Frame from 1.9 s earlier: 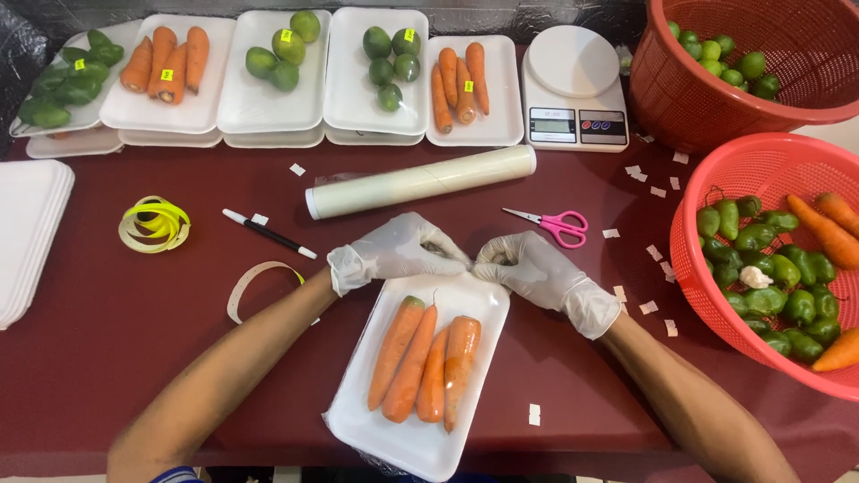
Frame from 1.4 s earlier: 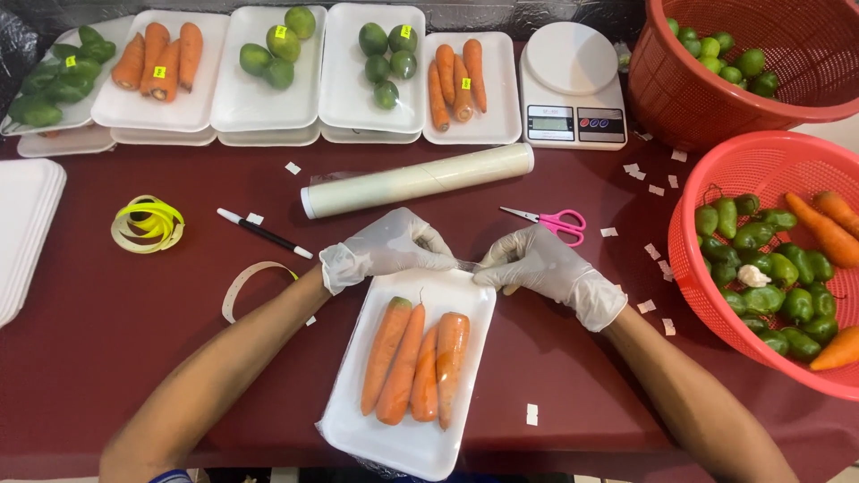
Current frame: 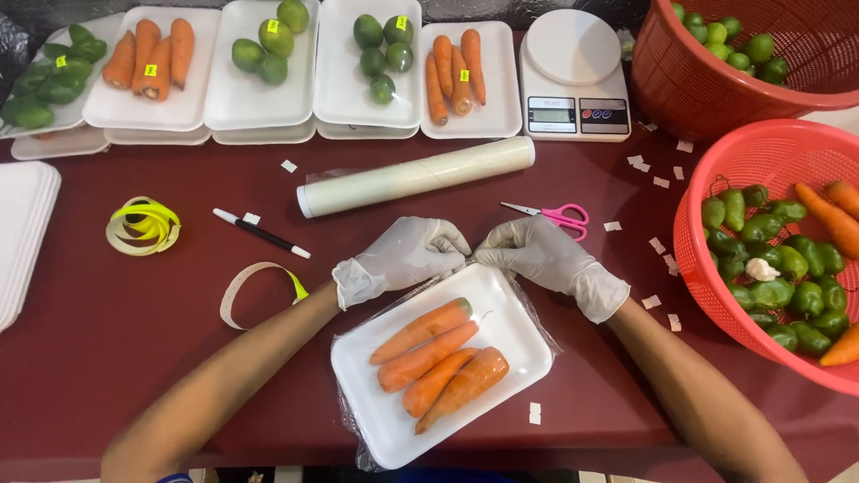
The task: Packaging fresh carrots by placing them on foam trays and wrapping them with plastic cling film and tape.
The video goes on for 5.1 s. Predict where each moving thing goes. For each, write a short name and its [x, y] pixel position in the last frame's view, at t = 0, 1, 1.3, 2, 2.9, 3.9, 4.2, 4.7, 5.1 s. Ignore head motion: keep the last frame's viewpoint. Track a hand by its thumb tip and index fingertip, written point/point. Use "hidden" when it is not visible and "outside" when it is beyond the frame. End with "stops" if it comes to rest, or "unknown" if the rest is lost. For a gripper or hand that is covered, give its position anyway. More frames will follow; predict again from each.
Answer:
film-wrapped foam tray of four carrots: [440, 365] [447, 363] [449, 361] [460, 358] [458, 355] [461, 350] [460, 351] [467, 353] [470, 352]
left hand: [459, 267]/[465, 254] [478, 266]/[477, 269] [470, 285]/[468, 268] [472, 279]/[472, 241] [473, 285]/[480, 243] [468, 270]/[482, 238] [456, 283]/[476, 243] [466, 275]/[465, 247] [448, 283]/[465, 240]
right hand: [472, 264]/[473, 261] [483, 269]/[486, 262] [491, 269]/[493, 264] [474, 291]/[478, 282] [478, 292]/[476, 283] [473, 290]/[479, 282] [474, 295]/[475, 279] [471, 290]/[478, 284] [470, 289]/[472, 283]

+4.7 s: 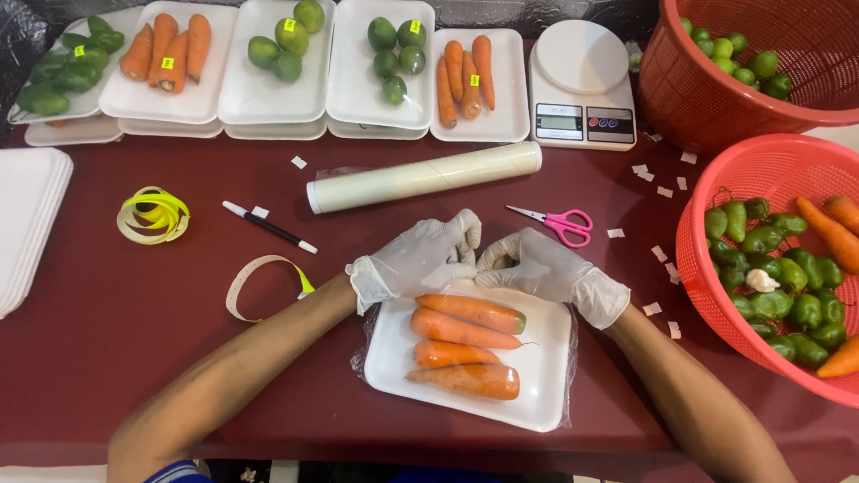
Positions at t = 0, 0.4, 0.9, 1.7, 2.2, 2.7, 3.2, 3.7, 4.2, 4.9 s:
film-wrapped foam tray of four carrots: [468, 352] [471, 351] [488, 355] [497, 348] [505, 348] [509, 348] [514, 356] [514, 355] [520, 356] [526, 357]
left hand: [471, 275]/[470, 247] [453, 281]/[471, 240] [463, 280]/[482, 246] [474, 272]/[478, 228] [461, 271]/[477, 236] [469, 259]/[476, 224] [472, 259]/[478, 228] [478, 253]/[487, 219] [469, 260]/[474, 241] [474, 239]/[478, 220]
right hand: [475, 290]/[482, 285] [473, 289]/[476, 283] [469, 299]/[474, 287] [466, 291]/[476, 281] [469, 286]/[468, 268] [477, 278]/[477, 271] [476, 284]/[477, 274] [481, 275]/[482, 265] [499, 268]/[498, 262] [486, 252]/[480, 247]

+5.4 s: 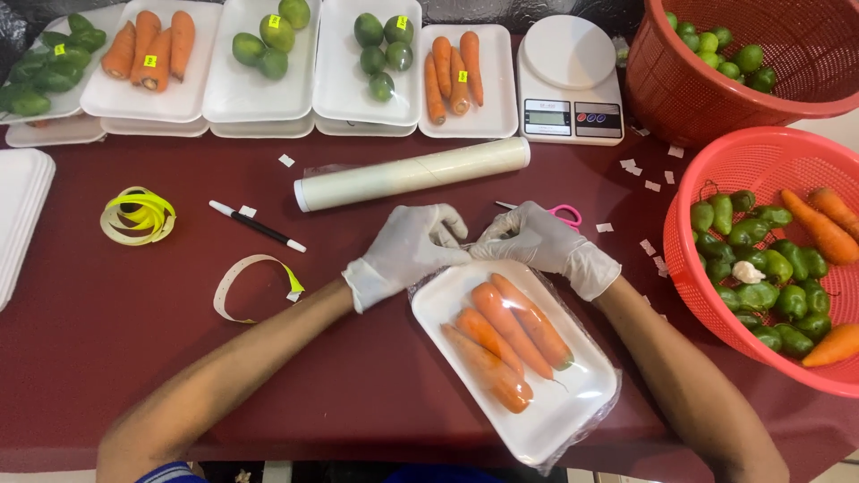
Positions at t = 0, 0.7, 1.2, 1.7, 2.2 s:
film-wrapped foam tray of four carrots: [513, 353] [508, 349] [500, 345] [473, 343] [471, 344]
left hand: [469, 263]/[467, 240] [455, 260]/[454, 259] [441, 269]/[436, 256] [434, 220]/[433, 216] [434, 273]/[432, 278]
right hand: [479, 263]/[479, 256] [476, 247]/[474, 243] [477, 242]/[479, 238] [497, 249]/[497, 245] [505, 256]/[503, 246]

